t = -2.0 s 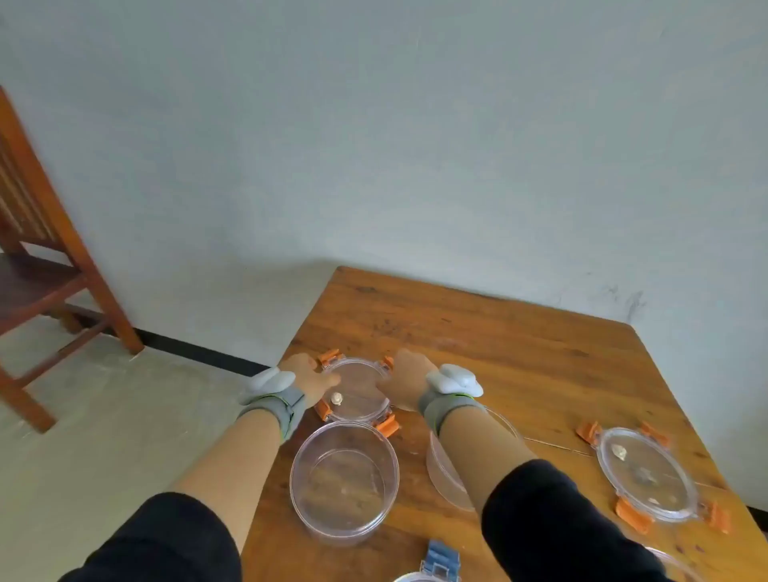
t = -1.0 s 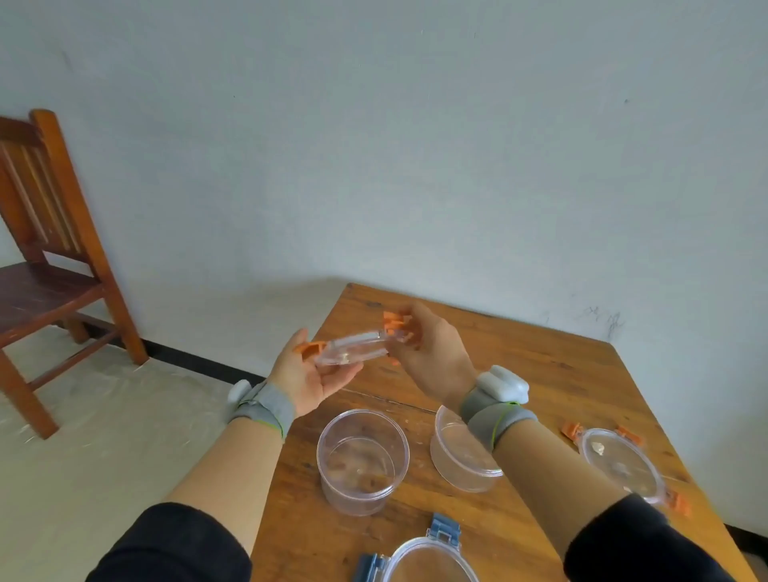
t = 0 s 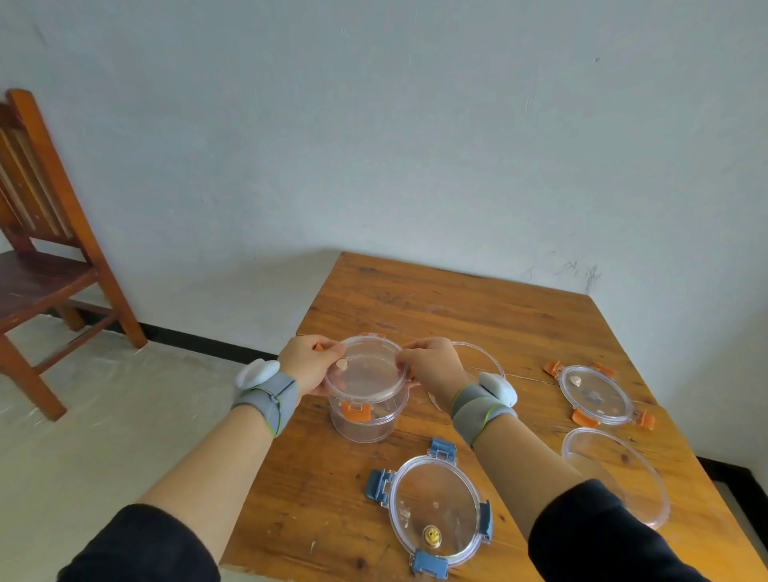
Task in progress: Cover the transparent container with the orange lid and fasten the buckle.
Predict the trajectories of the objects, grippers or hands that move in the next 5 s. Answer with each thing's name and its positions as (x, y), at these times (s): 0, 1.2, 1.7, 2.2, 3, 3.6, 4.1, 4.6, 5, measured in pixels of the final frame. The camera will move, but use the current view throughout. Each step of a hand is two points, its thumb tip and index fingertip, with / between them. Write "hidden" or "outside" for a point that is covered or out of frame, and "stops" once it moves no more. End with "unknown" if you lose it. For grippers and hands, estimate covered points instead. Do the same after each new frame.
clear lid with orange buckles: (366, 367) (370, 386) (371, 389) (368, 385) (369, 393) (370, 393) (368, 384) (359, 381) (358, 382)
left hand: (344, 345)/(345, 349) (353, 388)/(349, 399) (349, 384)/(349, 391) (346, 382)/(350, 379) (351, 396)/(314, 364) (348, 386)/(349, 361) (356, 368)/(342, 340) (307, 363)/(300, 363) (331, 364)/(319, 389)
right hand: (402, 366)/(393, 370) (403, 376)/(409, 382) (399, 383)/(408, 383) (398, 374)/(392, 373) (395, 376)/(399, 398) (395, 393)/(416, 408) (388, 398)/(404, 411) (394, 368)/(408, 386) (389, 374)/(403, 386)

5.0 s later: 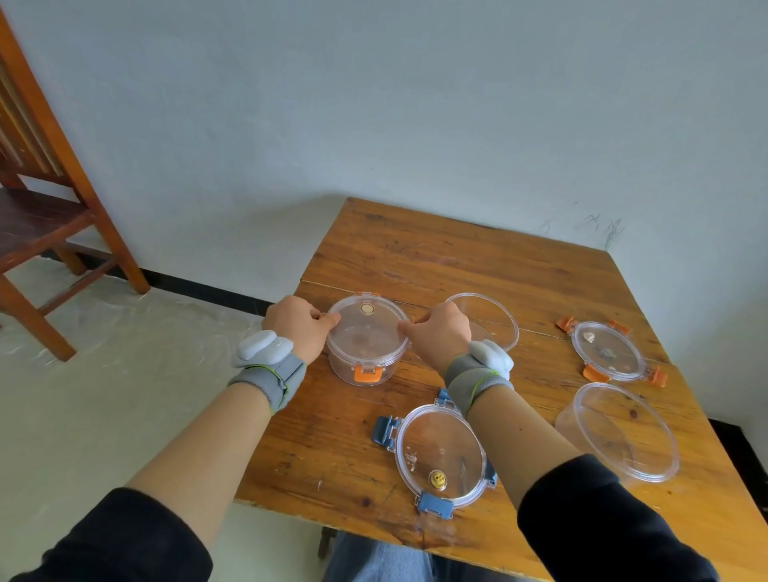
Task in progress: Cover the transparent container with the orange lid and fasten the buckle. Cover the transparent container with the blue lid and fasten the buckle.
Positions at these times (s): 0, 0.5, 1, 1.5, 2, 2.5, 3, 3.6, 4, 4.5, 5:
clear lid with orange buckles: (367, 330) (371, 326) (371, 287) stops
round transparent container: (366, 352) (370, 348) (371, 308) stops
clear lid with blue buckles: (440, 455) (440, 455) (440, 455) (440, 455) (438, 450) (444, 417) (496, 276) (486, 278) (478, 317) (477, 327) (476, 326)
left hand: (339, 311)/(326, 336) (340, 307)/(340, 318) (346, 288)/(339, 270) (435, 391)/(424, 378) (437, 438)/(407, 411) (444, 404)/(432, 404) (500, 259)/(495, 254) (467, 284)/(473, 262) (446, 315)/(459, 293) (455, 324)/(453, 303) (453, 320)/(440, 299)
right hand: (399, 323)/(413, 336) (403, 325)/(413, 341) (402, 306)/(400, 314) (461, 386)/(461, 393) (479, 432)/(485, 441) (479, 386)/(485, 386) (539, 285)/(530, 284) (527, 291)/(521, 269) (525, 337)/(508, 307) (512, 321)/(505, 316) (515, 321)/(510, 316)

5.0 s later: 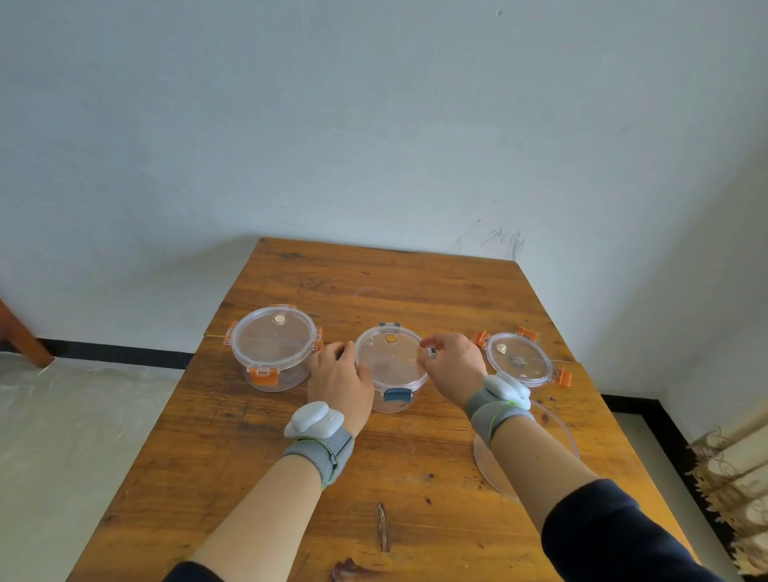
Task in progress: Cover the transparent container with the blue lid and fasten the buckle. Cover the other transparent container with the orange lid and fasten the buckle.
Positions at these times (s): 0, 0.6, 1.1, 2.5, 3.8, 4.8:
clear lid with blue buckles: (391, 356) (393, 357) (400, 365) (401, 365) (368, 345) (365, 346)
round transparent container: (390, 377) (392, 377) (400, 384) (399, 386) (370, 365) (366, 367)
left hand: (359, 358)/(346, 337) (359, 360)/(367, 364) (382, 336)/(373, 328) (370, 357)/(351, 383) (361, 349)/(351, 347) (506, 369)/(500, 351)
right hand: (421, 348)/(418, 343) (423, 360)/(432, 362) (414, 387)/(438, 402) (424, 361)/(444, 367) (433, 334)/(444, 351) (561, 377)/(562, 379)

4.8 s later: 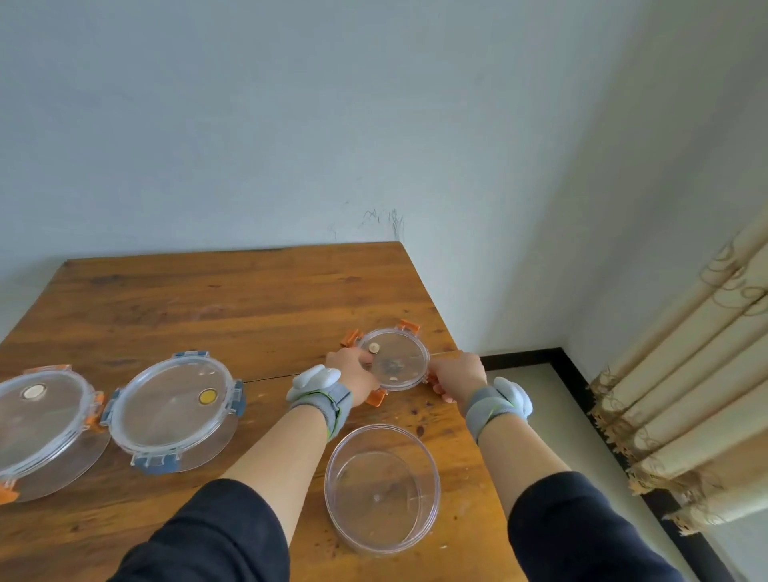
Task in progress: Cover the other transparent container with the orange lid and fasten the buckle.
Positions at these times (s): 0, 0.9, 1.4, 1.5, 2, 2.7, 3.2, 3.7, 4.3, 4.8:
clear lid with orange buckles: (392, 359) (388, 380) (386, 430) (384, 440) (383, 488) (374, 484) (372, 449) (373, 451) (370, 449) (370, 446)
round transparent container: (383, 488) (383, 488) (383, 488) (383, 488) (379, 500) (371, 493) (370, 459) stops
left hand: (376, 380)/(373, 356) (372, 367)/(367, 351) (357, 426)/(368, 415) (354, 430)/(363, 426) (344, 486)/(340, 472) (334, 486)/(334, 481) (333, 455)/(329, 449) (335, 456)/(332, 451) (333, 451)/(320, 429) (337, 448)/(319, 470)
right hand: (436, 375)/(434, 380) (466, 390)/(453, 392) (431, 425)/(423, 432) (427, 438)/(420, 445) (425, 470)/(423, 466) (412, 468)/(422, 473) (410, 430)/(433, 433) (396, 457)/(403, 478) (410, 436)/(430, 422) (417, 440)/(425, 442)

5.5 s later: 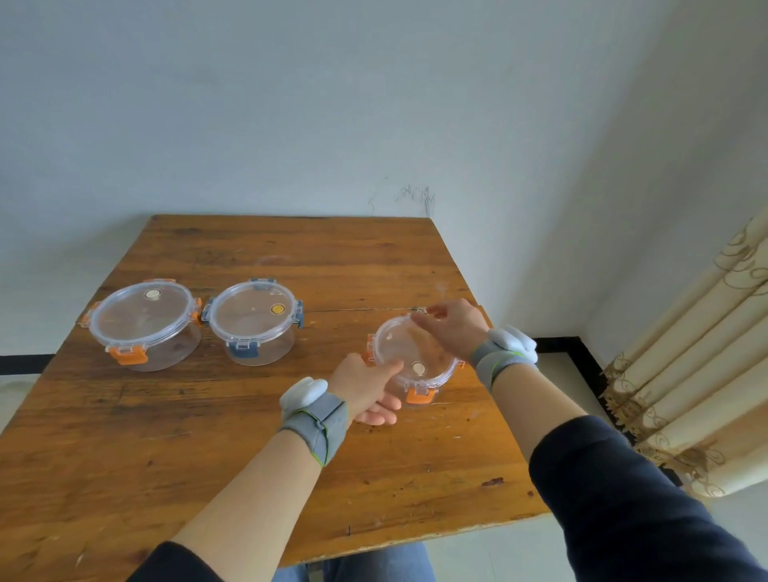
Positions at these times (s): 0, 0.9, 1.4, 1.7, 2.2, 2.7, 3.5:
clear lid with orange buckles: (414, 350) (410, 351) (412, 349) (410, 348) (408, 348) (405, 344) (364, 308)
round transparent container: (410, 370) (406, 373) (407, 370) (406, 370) (404, 370) (401, 365) (363, 328)
left hand: (402, 359)/(360, 362) (378, 341)/(370, 360) (379, 340)/(373, 345) (378, 346)/(374, 345) (376, 337)/(363, 336) (375, 334)/(365, 340) (339, 313)/(345, 324)
right hand: (414, 311)/(425, 312) (444, 345)/(454, 362) (442, 346)/(454, 358) (440, 345)/(453, 359) (440, 349)/(454, 355) (438, 348)/(449, 353) (397, 301)/(399, 317)

